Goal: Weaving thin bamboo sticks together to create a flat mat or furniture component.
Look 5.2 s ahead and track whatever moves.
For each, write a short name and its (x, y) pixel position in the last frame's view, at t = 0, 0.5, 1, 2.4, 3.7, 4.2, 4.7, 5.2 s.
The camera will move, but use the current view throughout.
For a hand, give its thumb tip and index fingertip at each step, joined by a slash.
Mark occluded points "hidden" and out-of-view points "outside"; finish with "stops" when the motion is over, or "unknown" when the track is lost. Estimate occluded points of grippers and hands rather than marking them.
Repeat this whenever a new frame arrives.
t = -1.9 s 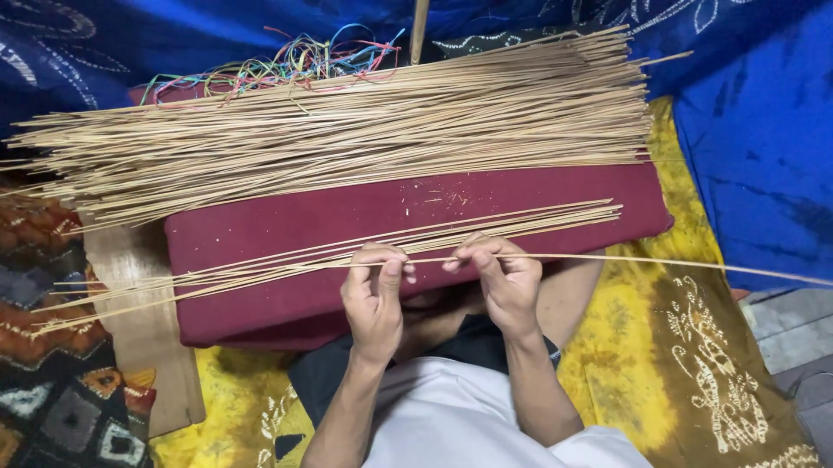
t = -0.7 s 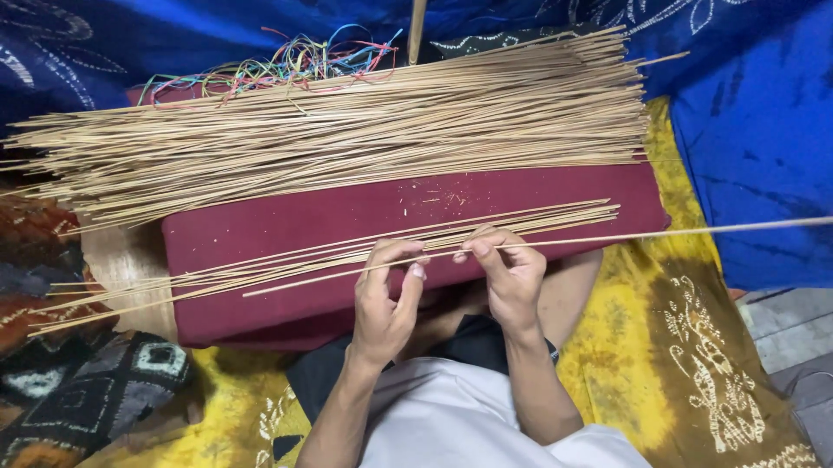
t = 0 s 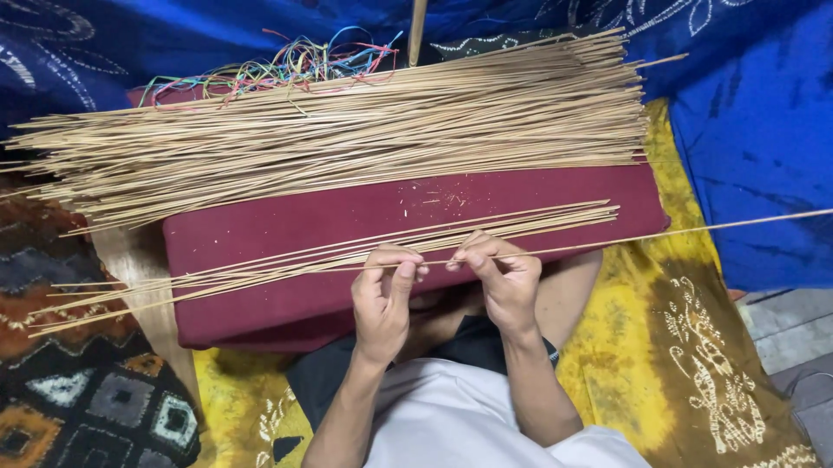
thin bamboo stick: (618, 241) (608, 245) (590, 249) (530, 258) (468, 262) (442, 264) (416, 264) (423, 264)
right hand: (467, 252)/(457, 265) (466, 248)/(457, 258) (468, 254)/(456, 265) (473, 257)/(464, 264) (473, 257)/(468, 264) (468, 255)/(462, 263) (493, 246)/(479, 256) (466, 263)/(462, 263)

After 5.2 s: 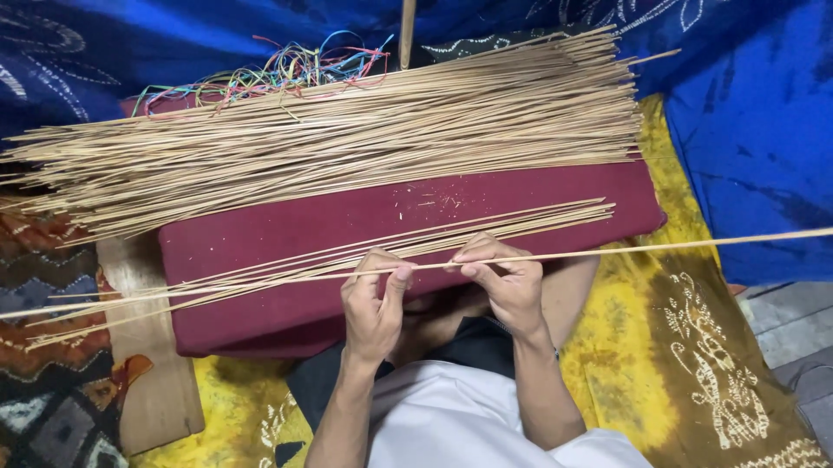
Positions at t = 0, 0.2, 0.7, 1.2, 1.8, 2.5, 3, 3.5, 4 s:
thin bamboo stick: (416, 266) (397, 269) (385, 275) (372, 270) (358, 276) (325, 284) (334, 274) (295, 294) (289, 286)
left hand: (407, 263)/(417, 266) (407, 263)/(418, 254) (414, 265)/(429, 265) (396, 263)/(412, 263) (405, 263)/(410, 263) (402, 264)/(401, 266) (398, 259)/(398, 262) (409, 265)/(411, 266) (398, 259)/(400, 262)
right hand: (459, 265)/(456, 264) (462, 262)/(453, 261) (471, 252)/(454, 264) (461, 263)/(440, 265) (467, 253)/(462, 252) (468, 250)/(460, 243) (472, 247)/(467, 250) (474, 245)/(459, 257) (471, 248)/(463, 256)

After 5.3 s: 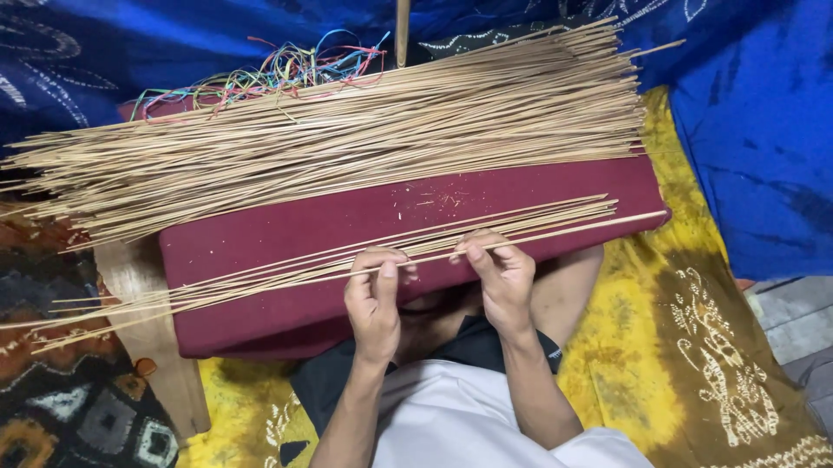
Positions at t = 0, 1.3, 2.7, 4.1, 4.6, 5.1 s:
thin bamboo stick: (267, 287) (230, 313) (203, 302) (189, 306) (288, 278) (323, 270)
left hand: (388, 261)/(407, 260) (397, 266)/(404, 268) (393, 262)/(399, 258) (412, 258)/(406, 251) (245, 282)/(278, 269) (229, 280)/(244, 319)
right hand: (469, 248)/(458, 255) (473, 249)/(464, 245) (490, 248)/(475, 254) (487, 249)/(481, 255) (603, 200)/(621, 205) (594, 201)/(615, 197)

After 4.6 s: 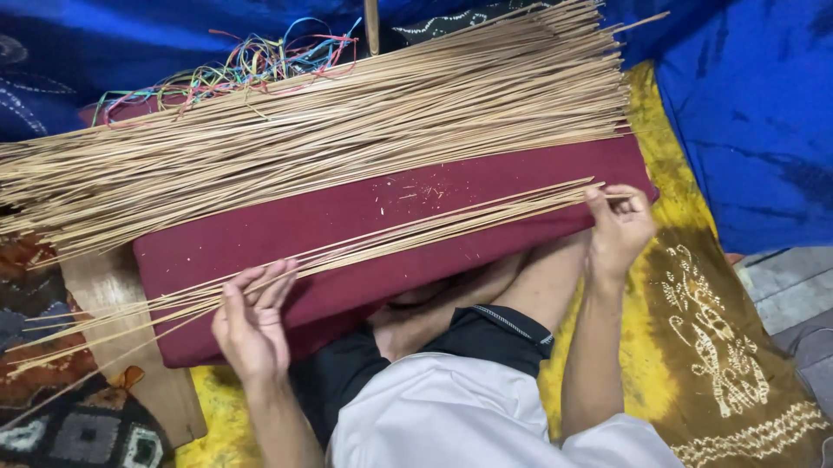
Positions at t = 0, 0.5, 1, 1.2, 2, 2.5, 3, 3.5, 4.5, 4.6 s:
thin bamboo stick: (267, 279) (305, 268) hidden hidden hidden hidden hidden hidden hidden hidden
left hand: (222, 286)/(257, 271) (208, 284)/(227, 322) (218, 273)/(223, 314) (288, 287)/(261, 244) (290, 280)/(288, 268) (287, 272)/(291, 267) stops
right hand: (587, 184)/(606, 189) (579, 185)/(600, 181) (577, 179)/(585, 179) (487, 226)/(485, 192) (489, 214)/(486, 208) stops

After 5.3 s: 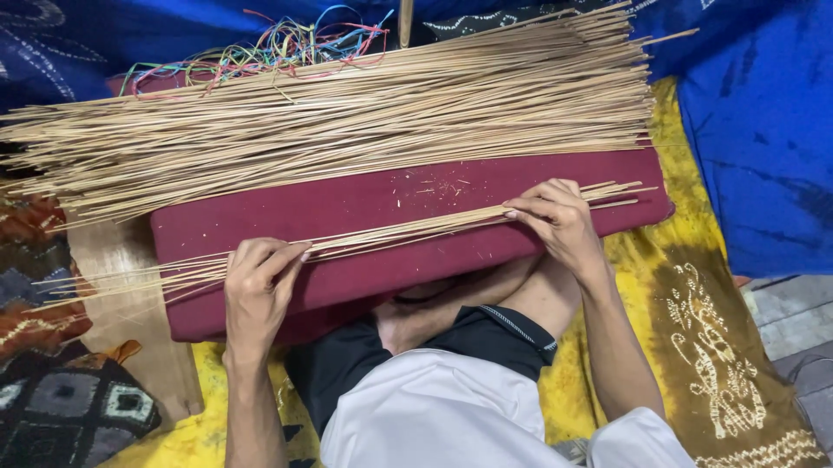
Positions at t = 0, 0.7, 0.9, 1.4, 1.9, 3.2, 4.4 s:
thin bamboo stick: hidden hidden hidden hidden hidden (502, 209) (714, 242)
left hand: (305, 254)/(310, 250) (305, 255)/(311, 246) (305, 255)/(311, 247) (322, 263)/(313, 239) (315, 222)/(312, 203) (300, 231)/(331, 235) (383, 243)/(401, 242)
right hand: (508, 214)/(506, 208) (510, 214)/(507, 207) (510, 214)/(505, 206) (499, 225)/(499, 204) (447, 144)/(445, 125) (558, 191)/(581, 174) (484, 240)/(471, 248)

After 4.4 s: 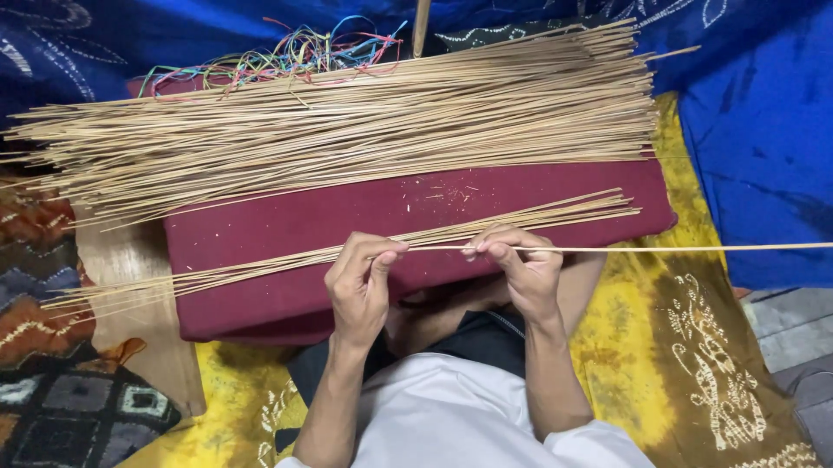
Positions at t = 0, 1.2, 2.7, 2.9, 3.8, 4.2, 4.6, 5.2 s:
thin bamboo stick: (716, 248) (731, 254) (728, 257) (729, 257) (717, 261) (722, 260) (718, 259) (723, 253)
left hand: (393, 248)/(410, 248) (399, 269)/(414, 262) (420, 255)/(432, 250) (422, 254)/(432, 255) (420, 257)/(432, 256) (418, 258)/(427, 260) (404, 262)/(404, 263) (411, 275)/(415, 275)
right hand: (491, 246)/(478, 254) (523, 243)/(501, 259) (508, 245)/(491, 260) (510, 245)/(491, 260) (491, 250)/(472, 260) (501, 252)/(482, 263) (500, 252)/(481, 266) (484, 261)/(470, 277)

